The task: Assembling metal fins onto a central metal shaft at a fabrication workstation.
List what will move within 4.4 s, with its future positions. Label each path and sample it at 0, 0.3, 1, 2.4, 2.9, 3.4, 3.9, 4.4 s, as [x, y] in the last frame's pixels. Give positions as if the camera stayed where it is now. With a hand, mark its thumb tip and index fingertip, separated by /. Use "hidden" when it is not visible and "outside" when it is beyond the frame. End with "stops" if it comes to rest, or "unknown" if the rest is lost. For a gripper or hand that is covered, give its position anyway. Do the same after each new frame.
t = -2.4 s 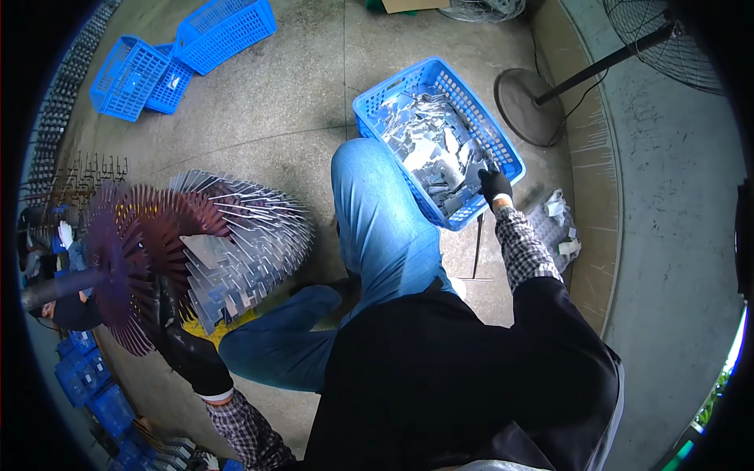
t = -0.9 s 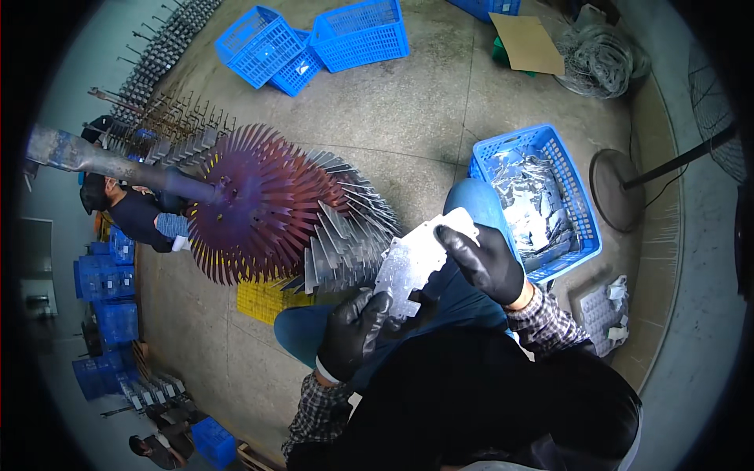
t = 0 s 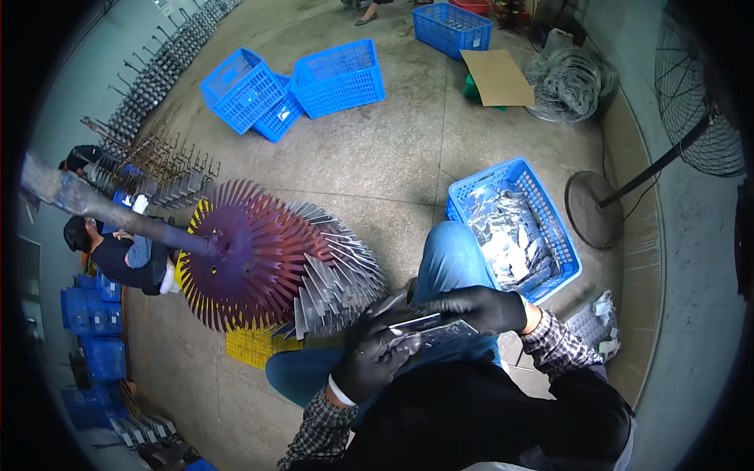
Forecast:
purple pronged rack with central shaft: [257, 256] [257, 256] [257, 256] [244, 262] [244, 258] [242, 261] [238, 264] [245, 257]
flat silver metal fin: [415, 323] [424, 321] [346, 246] [328, 253] [325, 256] [317, 260] stops
flat silver metal fin: [441, 337] [442, 340] [281, 405] [309, 347] [308, 348] [287, 330] [335, 306] [357, 231]
left hand: [411, 347]/[412, 321] [420, 347]/[422, 324] [259, 393]/[246, 355] [291, 356]/[279, 348] [290, 356]/[278, 352] [265, 349]/[257, 318] [294, 335]/[299, 326] [327, 368]/[321, 333]
right hand: [447, 319]/[427, 305] [445, 333]/[425, 326] [359, 258]/[366, 258] [339, 265]/[335, 248] [338, 267]/[329, 245] [373, 264]/[354, 235] [354, 336]/[336, 322] [374, 235]/[376, 235]

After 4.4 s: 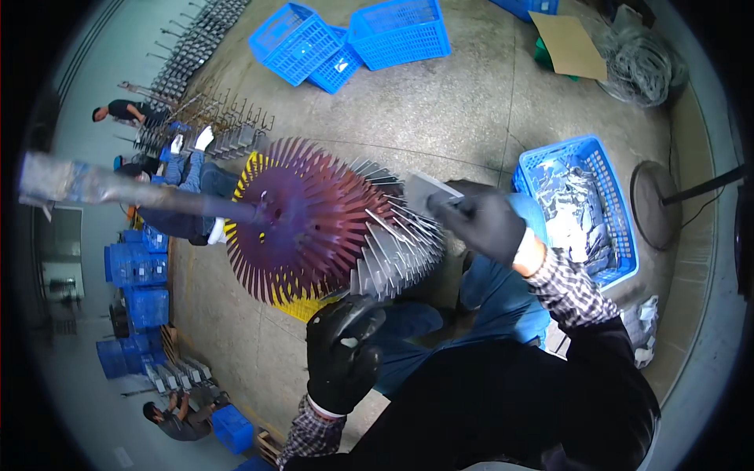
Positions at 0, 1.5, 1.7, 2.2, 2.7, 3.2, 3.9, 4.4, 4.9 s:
flat silver metal fin: [429, 197] [392, 209] [394, 211] [393, 210] [389, 210] [388, 212] [392, 218] stops
left hand: [379, 347]/[378, 308] [377, 269]/[357, 229] [375, 253]/[358, 215] [375, 236]/[364, 197] [371, 237]/[361, 197] [369, 243]/[360, 207] [367, 247]/[359, 215] [365, 250]/[360, 216] [372, 242]/[371, 209]
right hand: [447, 204]/[449, 203] [406, 225]/[403, 212] [408, 227]/[402, 211] [410, 226]/[400, 209] [409, 223]/[394, 196] [414, 227]/[393, 197] [414, 243]/[423, 233] [411, 243]/[421, 235] [407, 236]/[423, 237]

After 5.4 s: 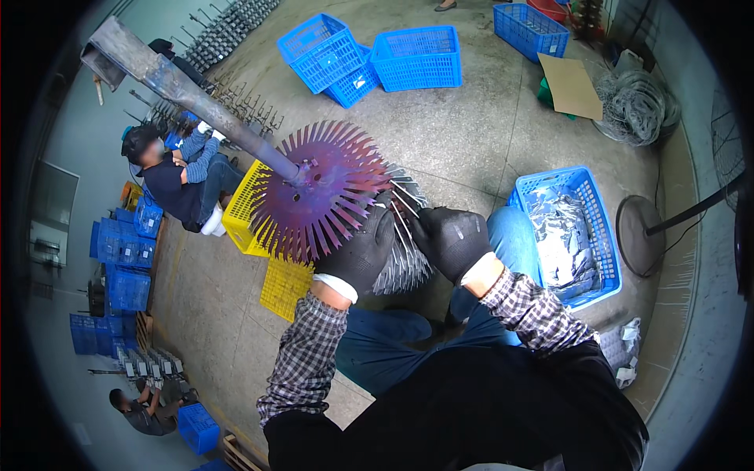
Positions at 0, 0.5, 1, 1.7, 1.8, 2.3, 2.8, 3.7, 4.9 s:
purple pronged rack with central shaft: [323, 192] [324, 192] [325, 192] [324, 191] [323, 194] [330, 190] [332, 190] [329, 199] [379, 176]
left hand: [388, 221]/[391, 197] [388, 219]/[389, 200] [388, 227]/[387, 203] [389, 212]/[388, 191] [390, 216]/[386, 188] [373, 229]/[369, 197] [361, 306]/[364, 287] [294, 177]/[290, 144] [316, 140]/[326, 132]
right hand: [420, 223]/[434, 227] [422, 222]/[436, 226] [420, 222]/[435, 225] [420, 223]/[434, 225] [421, 223]/[436, 226] [578, 226]/[575, 238] [545, 214]/[542, 203] [413, 209]/[412, 191] [557, 251]/[559, 249]

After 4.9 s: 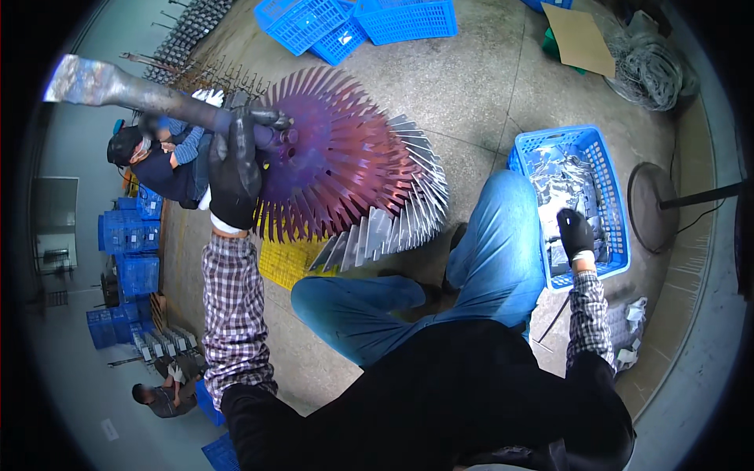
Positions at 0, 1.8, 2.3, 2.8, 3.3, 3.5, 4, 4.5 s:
purple pronged rack with central shaft: [318, 159] [309, 165] [303, 168] [309, 163] [320, 158] [328, 155] [325, 149] [322, 161]
left hand: [257, 124]/[270, 111] [267, 93]/[295, 99] [261, 99]/[290, 103] [260, 97]/[290, 104] [261, 103]/[287, 105] [254, 107]/[282, 108] [255, 115]/[276, 113] [257, 102]/[287, 105]
right hand: [562, 219]/[564, 217] [407, 194]/[426, 187] [401, 196]/[419, 192] [408, 188]/[416, 178] [401, 185]/[409, 175] [401, 187]/[408, 177] [390, 175]/[403, 176] [432, 181]/[444, 180]

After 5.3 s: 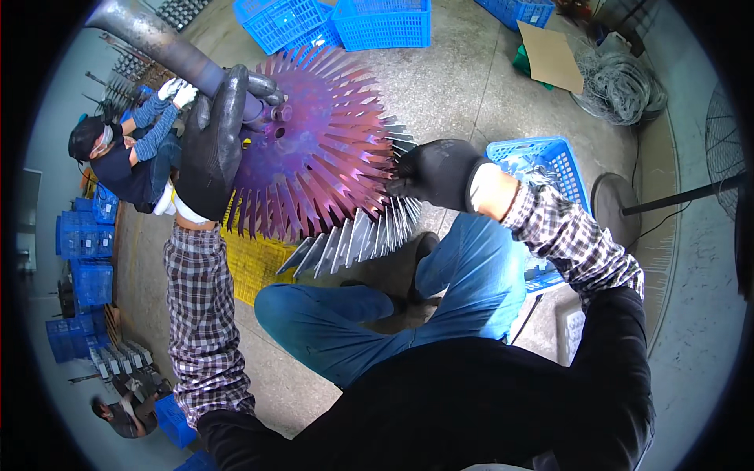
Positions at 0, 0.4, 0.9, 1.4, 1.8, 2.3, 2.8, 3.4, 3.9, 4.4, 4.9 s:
purple pronged rack with central shaft: [309, 144] [311, 143] [313, 144] [299, 148] [288, 155] [300, 154] [296, 153] [293, 157] stops
left hand: [258, 94]/[272, 73] [264, 103]/[263, 60] [251, 72]/[272, 82] [238, 68]/[256, 86] [235, 72]/[255, 83] [272, 60]/[280, 63] [261, 57]/[271, 65] [269, 59]/[281, 69] [246, 72]/[262, 84] [234, 74]/[255, 90] [234, 78]/[258, 83]
right hand: [404, 180]/[421, 175] [397, 169]/[417, 163] [409, 159]/[424, 164] [393, 168]/[404, 168] [372, 188]/[387, 183] [379, 190]/[401, 179] [349, 222]/[381, 219] [345, 220]/[373, 217] [387, 190]/[404, 205] [370, 186]/[392, 178] [371, 167]/[392, 176]

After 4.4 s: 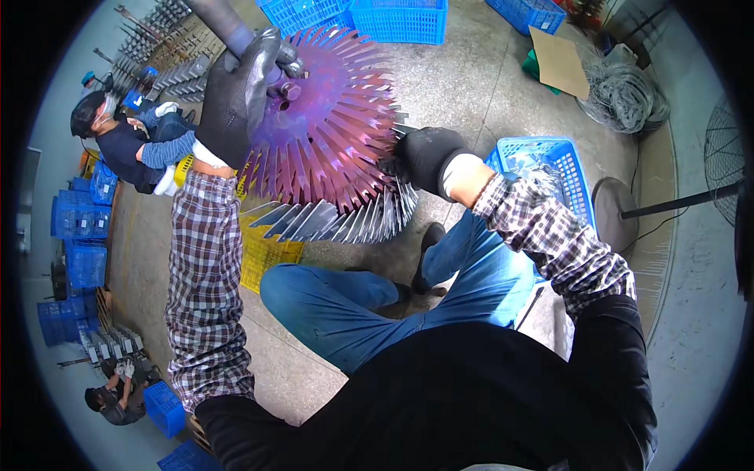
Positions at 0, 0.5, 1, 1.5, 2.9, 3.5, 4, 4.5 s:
purple pronged rack with central shaft: [316, 118] [317, 121] [318, 122] [328, 134] [340, 132] [344, 144] [324, 135] [332, 135]
left hand: [275, 35]/[292, 53] [274, 39]/[295, 48] [276, 33]/[294, 48] [288, 31]/[303, 59] [322, 30]/[333, 45] [346, 46]/[355, 70] [298, 46]/[305, 52] [292, 41]/[303, 59]
right hand: [390, 165]/[410, 159] [394, 145]/[412, 156] [390, 150]/[401, 142] [418, 157]/[436, 176] [420, 169]/[435, 169] [436, 170]/[446, 182] [443, 155]/[450, 175] [416, 166]/[423, 167]

